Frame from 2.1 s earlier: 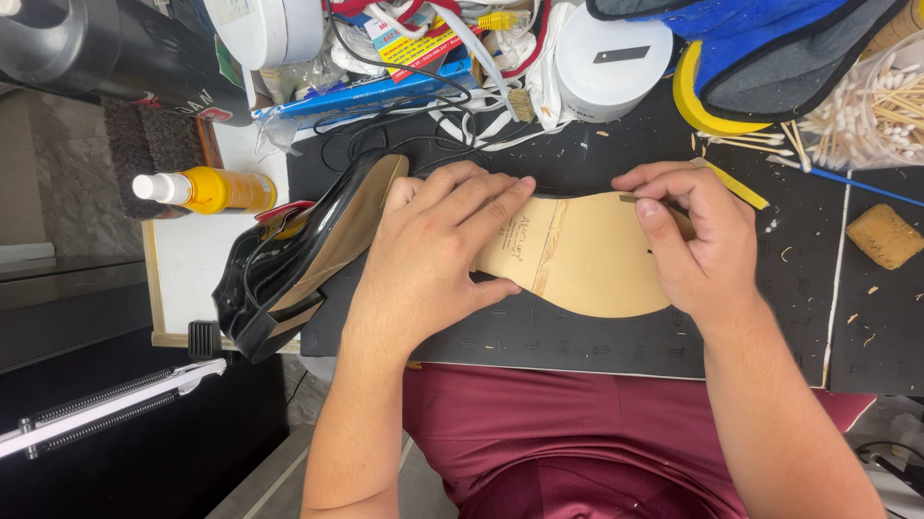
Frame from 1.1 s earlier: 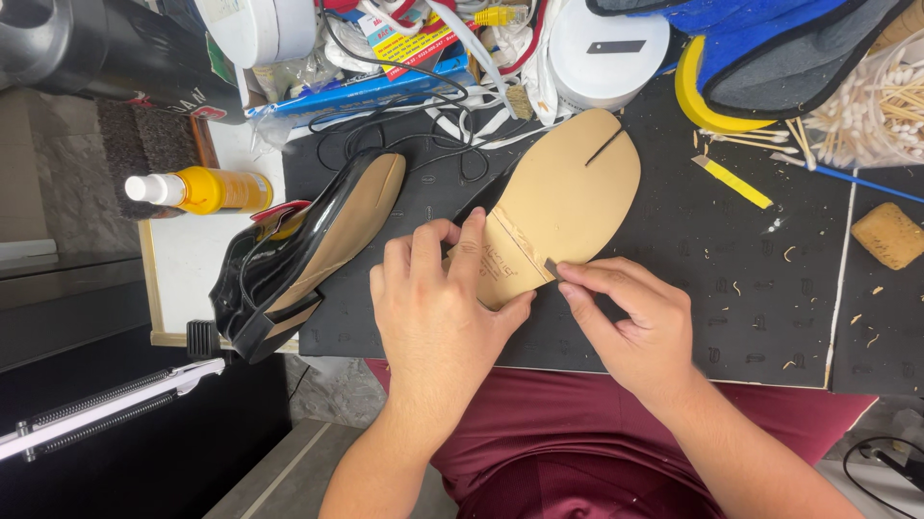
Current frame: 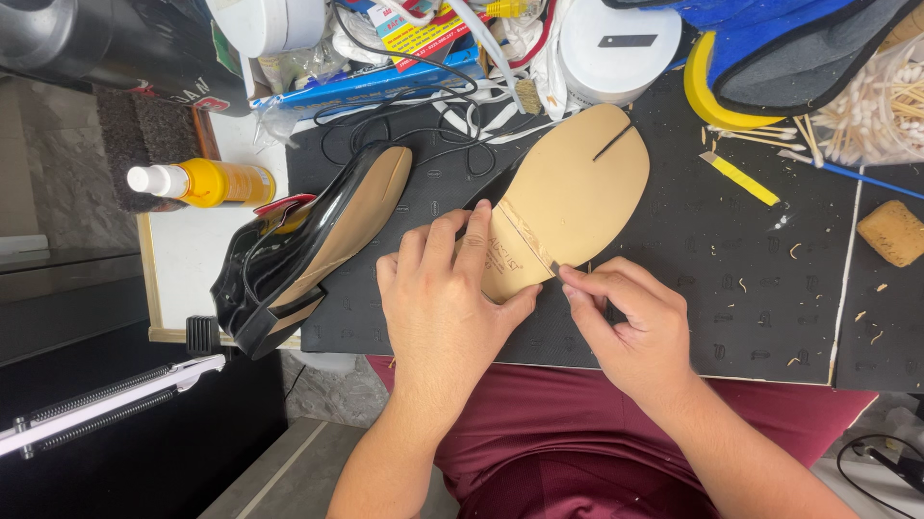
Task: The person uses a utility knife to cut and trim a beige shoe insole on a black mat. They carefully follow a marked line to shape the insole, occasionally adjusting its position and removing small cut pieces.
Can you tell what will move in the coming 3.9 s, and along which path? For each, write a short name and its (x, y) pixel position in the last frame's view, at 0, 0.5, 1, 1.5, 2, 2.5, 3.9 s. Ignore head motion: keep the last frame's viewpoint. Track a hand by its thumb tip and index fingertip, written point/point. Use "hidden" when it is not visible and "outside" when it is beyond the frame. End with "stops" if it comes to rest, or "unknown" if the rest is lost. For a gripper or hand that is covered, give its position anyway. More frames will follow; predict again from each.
shoe with light beige split-toe sole: (547, 216) (548, 216) (548, 216) (551, 218) (550, 217) (543, 213) (554, 238)
bare metal blade: (557, 270) (550, 265) (555, 267) (557, 270) (554, 273) (576, 263) (688, 197)
left hand: (529, 293)/(481, 206) (529, 294)/(481, 207) (530, 295)/(483, 205) (531, 298)/(485, 207) (531, 298)/(480, 206) (530, 293)/(474, 186) (511, 307)/(504, 202)
right hand: (569, 291)/(563, 269) (564, 285)/(556, 267) (569, 290)/(560, 274) (574, 289)/(565, 275) (570, 293)/(560, 278) (588, 285)/(588, 256) (884, 214)/(893, 205)

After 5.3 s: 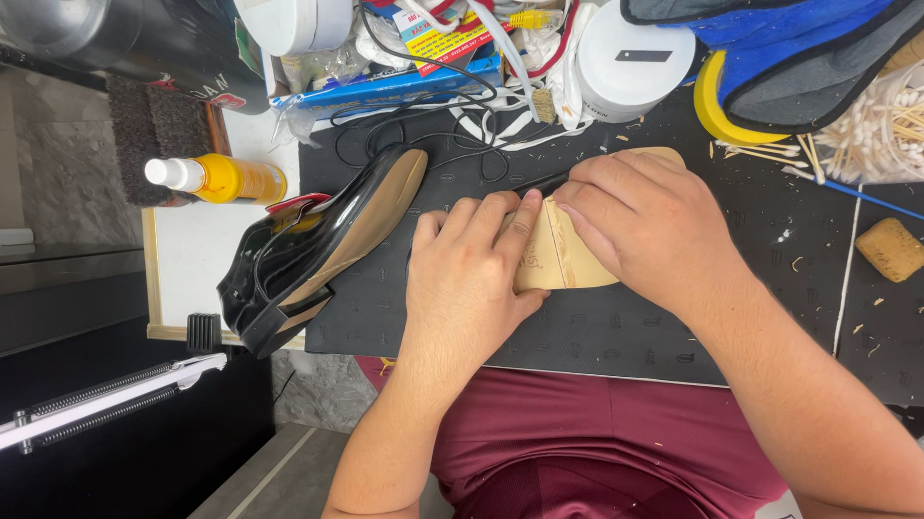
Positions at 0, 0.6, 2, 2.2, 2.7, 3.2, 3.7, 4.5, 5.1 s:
right hand: (573, 216)/(565, 196) (567, 237)/(563, 214) (550, 203)/(551, 186) (554, 203)/(558, 187) (555, 221)/(555, 196) (566, 248)/(567, 227) (574, 265)/(569, 241) (562, 244)/(564, 223) (560, 234)/(566, 220)

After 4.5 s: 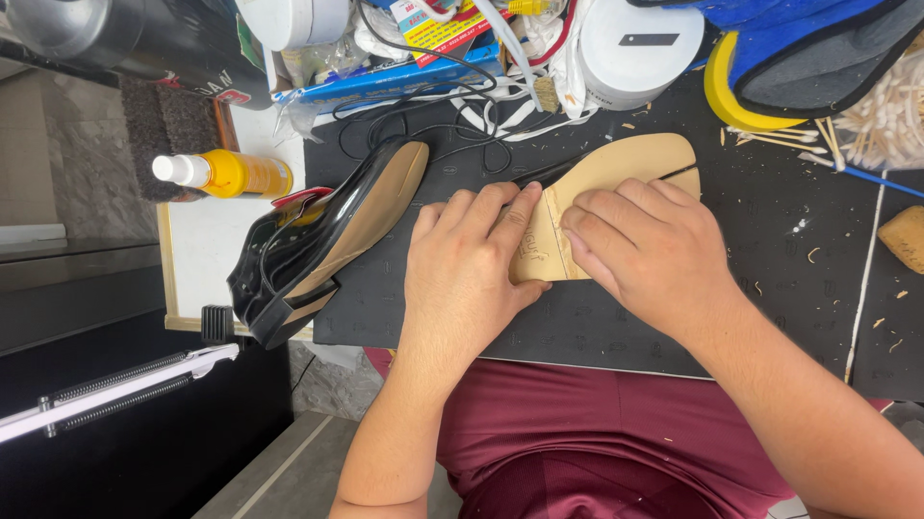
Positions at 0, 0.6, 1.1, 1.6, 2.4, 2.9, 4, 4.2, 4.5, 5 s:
right hand: (571, 241)/(572, 219) (568, 231)/(574, 216) (576, 262)/(570, 240) (560, 213)/(561, 191) (569, 249)/(562, 226) (557, 208)/(558, 191) (577, 246)/(577, 229) (566, 237)/(564, 223) (565, 236)/(567, 221) (566, 230)/(568, 212)

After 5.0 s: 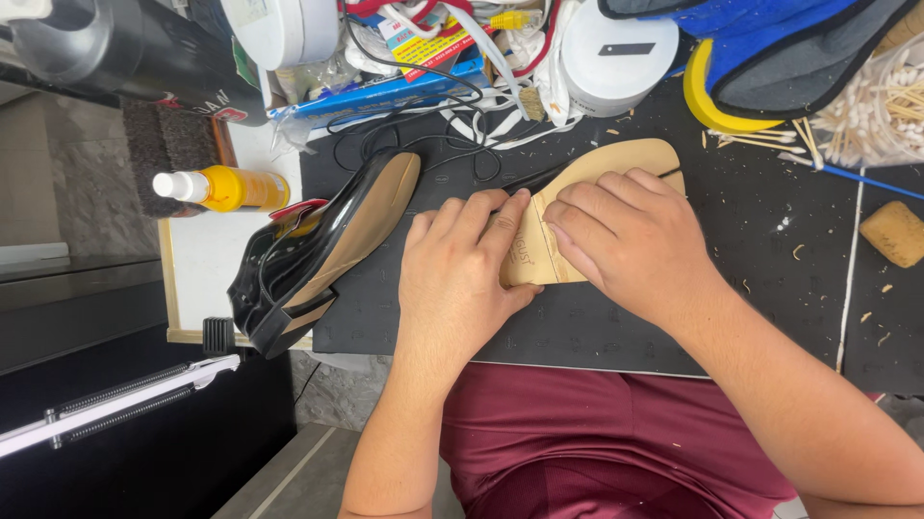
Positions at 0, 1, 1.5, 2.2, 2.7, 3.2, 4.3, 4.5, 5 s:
yellow utility knife: hidden hidden hidden hidden hidden (624, 309) (574, 292) stops
left hand: (530, 291)/(524, 189) (533, 296)/(529, 192) (531, 296)/(529, 193) (531, 297)/(527, 194) (530, 298)/(529, 193) (529, 311)/(500, 212) (533, 301)/(494, 214) stops
right hand: (558, 235)/(560, 217) (572, 281)/(568, 261) (578, 286)/(572, 266) (582, 296)/(571, 275) (586, 308)/(580, 290) (603, 311)/(598, 294) (577, 307)/(573, 295) stops

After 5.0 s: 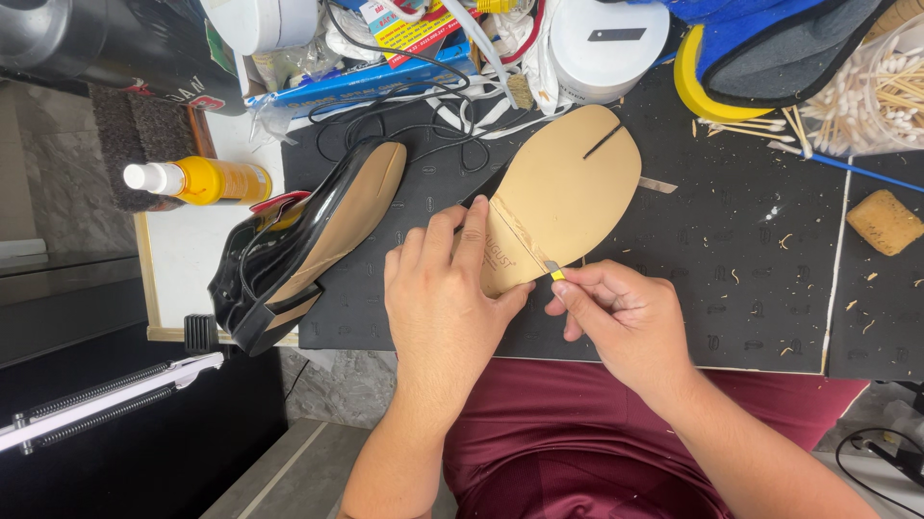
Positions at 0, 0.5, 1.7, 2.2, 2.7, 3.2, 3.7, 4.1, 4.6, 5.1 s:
shoe with light beige split-toe sole: (541, 215) (542, 216) (541, 218) (541, 217) (541, 217) (540, 216) (541, 216) (551, 235) (562, 192) (564, 188)
left hand: (521, 290)/(478, 202) (521, 296)/(478, 200) (522, 297)/(477, 200) (520, 296)/(477, 200) (520, 297)/(477, 200) (520, 297)/(477, 200) (521, 297)/(478, 200) (514, 305)/(504, 201) (517, 256)/(526, 144) (518, 254)/(524, 142)
right hand: (564, 290)/(556, 282) (567, 290)/(559, 282) (567, 289)/(560, 283) (571, 289)/(562, 282) (559, 292)/(557, 287) (564, 293)/(556, 291) (569, 286)/(557, 281) (570, 291)/(563, 274) (584, 247)/(565, 228) (577, 249)/(564, 230)

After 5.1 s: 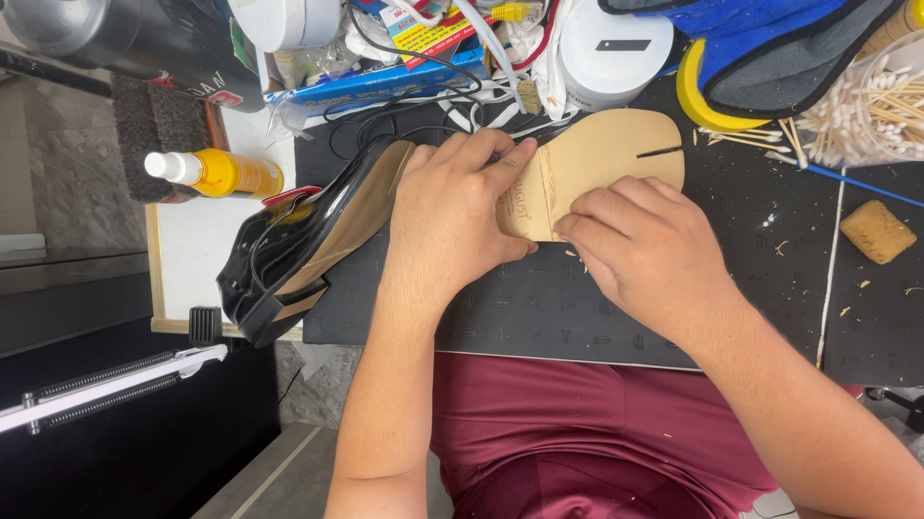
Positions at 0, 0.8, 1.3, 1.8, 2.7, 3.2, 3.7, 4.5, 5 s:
shoe with light beige split-toe sole: (567, 189) (568, 189) (569, 188) (569, 188) (571, 212) (566, 210) stops
left hand: (522, 251)/(531, 144) (524, 256)/(532, 145) (523, 253)/(534, 146) (524, 254)/(532, 145) (525, 267)/(536, 165) (523, 268)/(536, 165) stops
right hand: (579, 248)/(567, 228) (578, 249)/(566, 235) (579, 252)/(566, 235) (578, 245)/(568, 229) (569, 185)/(568, 175) (563, 202)/(563, 181) (568, 187)/(562, 161) (569, 203)/(566, 182) (566, 180)/(564, 158)

